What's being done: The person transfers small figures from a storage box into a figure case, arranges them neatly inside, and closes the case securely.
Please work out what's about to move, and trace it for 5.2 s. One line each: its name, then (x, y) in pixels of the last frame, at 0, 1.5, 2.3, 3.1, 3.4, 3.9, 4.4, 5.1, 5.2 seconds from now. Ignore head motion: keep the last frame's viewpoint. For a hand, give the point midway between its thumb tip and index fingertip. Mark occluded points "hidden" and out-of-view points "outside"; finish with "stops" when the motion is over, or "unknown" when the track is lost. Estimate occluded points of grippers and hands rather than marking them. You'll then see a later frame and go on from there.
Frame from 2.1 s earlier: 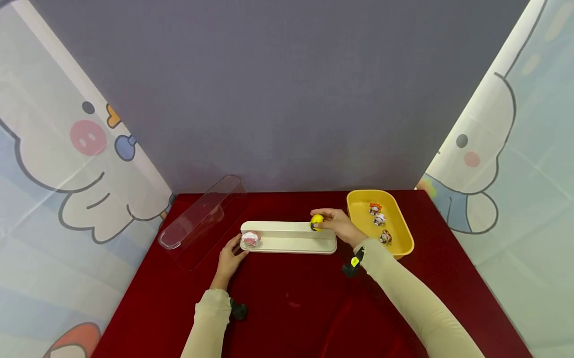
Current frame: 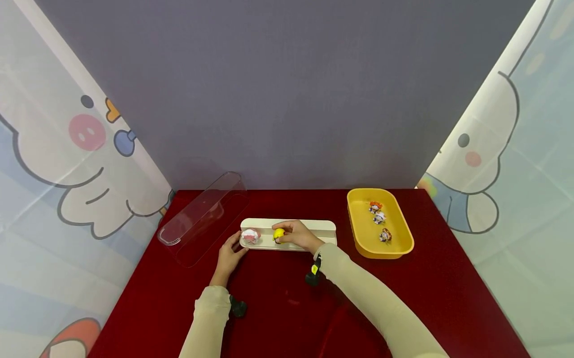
right hand: (271, 238) (261, 241) (261, 242) (261, 240) (261, 240) (265, 237) (274, 231) (299, 228) (303, 229)

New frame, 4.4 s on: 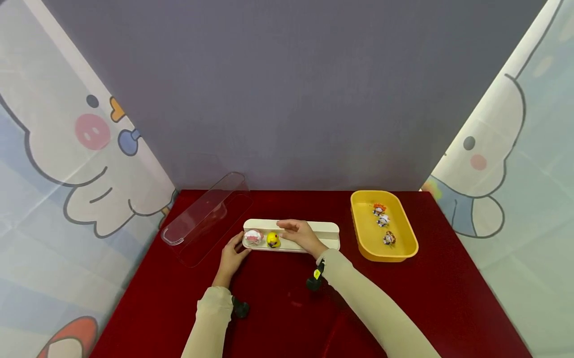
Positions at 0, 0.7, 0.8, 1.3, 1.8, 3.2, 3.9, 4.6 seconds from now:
right hand: (277, 233) (303, 230) (306, 230) (323, 232) (343, 229) (395, 225) (393, 229) (392, 234)

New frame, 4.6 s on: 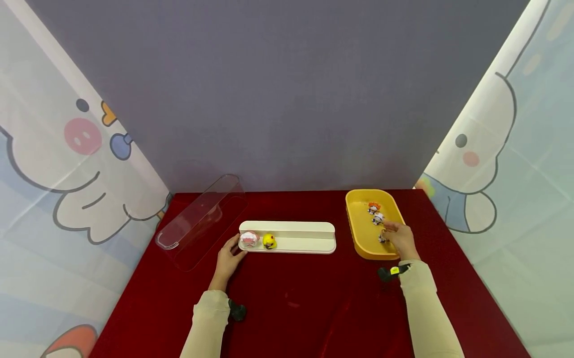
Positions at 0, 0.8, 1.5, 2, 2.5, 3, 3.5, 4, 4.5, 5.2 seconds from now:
brown-haired figurine: (384, 237) (383, 235) (380, 227) (373, 222) (363, 221) (349, 223) (339, 225) (330, 228) (320, 230) (312, 234)
right hand: (388, 232) (386, 233) (386, 226) (378, 220) (366, 220) (352, 222) (340, 225) (330, 227) (319, 230) (308, 235)

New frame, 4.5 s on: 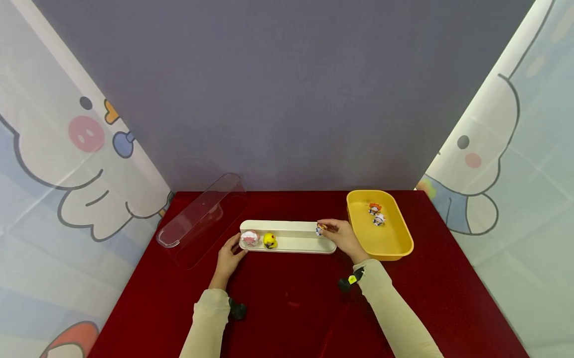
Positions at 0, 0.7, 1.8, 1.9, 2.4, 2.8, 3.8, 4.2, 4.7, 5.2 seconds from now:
brown-haired figurine: (321, 230) (312, 233) (295, 239) (294, 239) (292, 240) (289, 241) stops
right hand: (319, 230) (308, 235) (289, 241) (288, 242) (286, 244) (284, 244) stops

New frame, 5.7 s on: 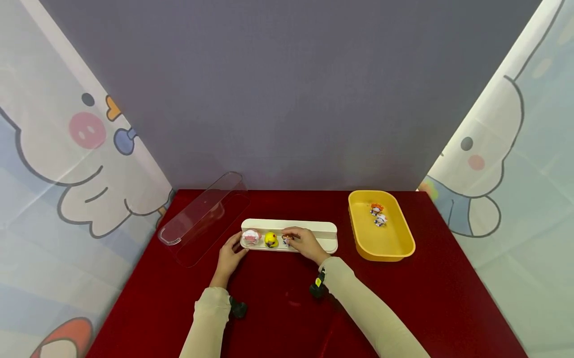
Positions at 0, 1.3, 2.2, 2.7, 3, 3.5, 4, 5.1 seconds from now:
right hand: (282, 241) (318, 221) (360, 208) (376, 206) (383, 208) (391, 209) (388, 207) (384, 215)

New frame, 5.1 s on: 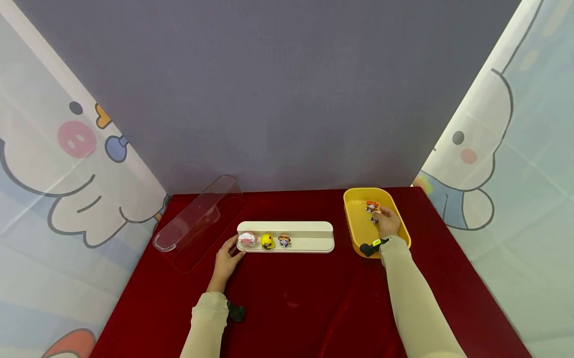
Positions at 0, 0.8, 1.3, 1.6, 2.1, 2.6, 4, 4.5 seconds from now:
white-haired figurine: (375, 217) (375, 216) (375, 216) (374, 215) (372, 213) (369, 213) (353, 216) (346, 221)
right hand: (380, 212) (379, 214) (379, 214) (378, 213) (376, 212) (373, 210) (357, 215) (347, 220)

